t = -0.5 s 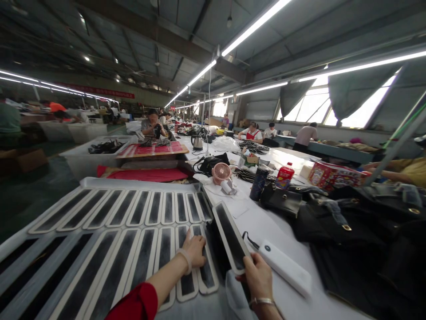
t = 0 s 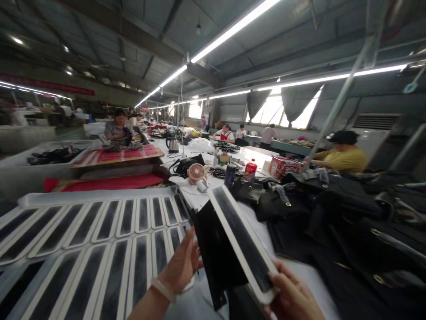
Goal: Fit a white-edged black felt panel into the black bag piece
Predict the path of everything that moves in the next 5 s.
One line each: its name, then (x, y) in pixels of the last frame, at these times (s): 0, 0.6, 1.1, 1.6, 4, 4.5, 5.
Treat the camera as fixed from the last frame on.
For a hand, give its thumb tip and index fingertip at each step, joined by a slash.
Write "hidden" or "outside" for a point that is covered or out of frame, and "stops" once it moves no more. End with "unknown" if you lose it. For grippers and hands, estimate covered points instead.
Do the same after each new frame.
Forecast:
white-edged black felt panel: (243, 275) outside hidden outside hidden outside outside
left hand: (193, 230)/(205, 229) outside outside outside unknown

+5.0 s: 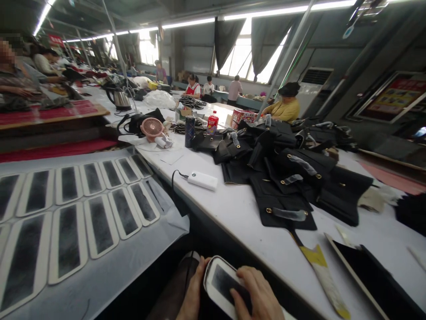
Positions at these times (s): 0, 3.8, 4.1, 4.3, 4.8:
white-edged black felt panel: (238, 296) outside (261, 314) (259, 309) (253, 304)
black bag body with white rim: (208, 269) (216, 318) (216, 316) (215, 314) (205, 306)
left hand: (203, 262)/(210, 265) (213, 275)/(218, 264) unknown
right hand: (236, 289)/(235, 278) outside/(218, 315) unknown

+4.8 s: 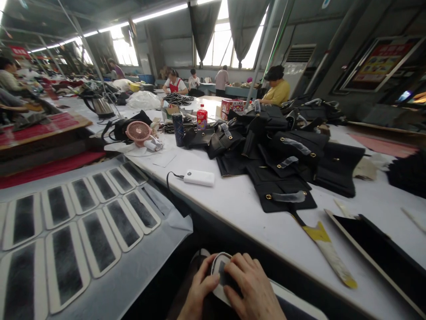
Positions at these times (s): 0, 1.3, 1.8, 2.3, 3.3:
white-edged black felt panel: (263, 294) (268, 295) (260, 289) (254, 283) (268, 295)
black bag body with white rim: (214, 308) (223, 297) (217, 291) (212, 286) (214, 291)
left hand: (216, 275)/(221, 257) (226, 251)/(227, 262) unknown
right hand: (232, 287)/(223, 279) (236, 292)/(223, 276) (227, 282)/(222, 266) (223, 282)/(220, 264) (223, 281)/(221, 262)

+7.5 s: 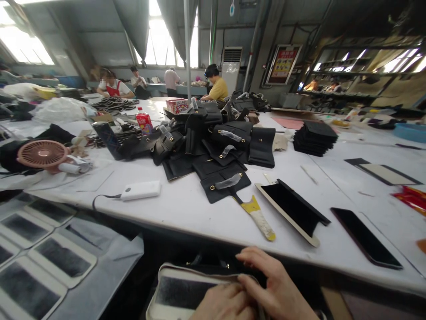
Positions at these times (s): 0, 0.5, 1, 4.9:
black bag body with white rim: (206, 269) (195, 266) (191, 269) (205, 265)
left hand: outside/(252, 314) outside/(250, 312) (256, 319)/(254, 306) outside/(263, 312)
right hand: (245, 274)/(238, 262) (218, 264)/(219, 275) (204, 271)/(201, 269) unknown

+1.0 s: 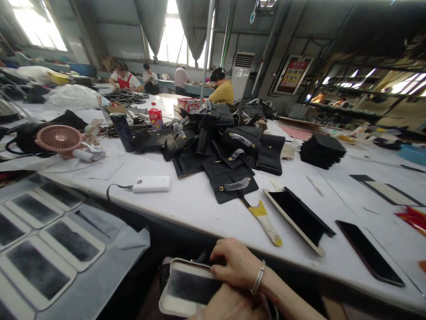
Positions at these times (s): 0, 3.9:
white-edged black felt panel: (206, 292) (215, 284)
black bag body with white rim: (200, 264) (214, 262)
left hand: (261, 318)/(259, 305) outside/(271, 310)

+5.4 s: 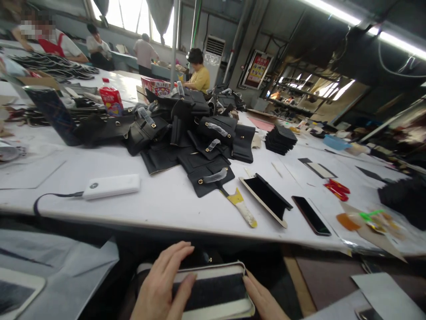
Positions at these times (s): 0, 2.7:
white-edged black felt panel: (203, 292) (217, 292)
black bag body with white rim: (203, 261) (186, 266)
left hand: (190, 275)/(192, 252) (222, 283)/(227, 284)

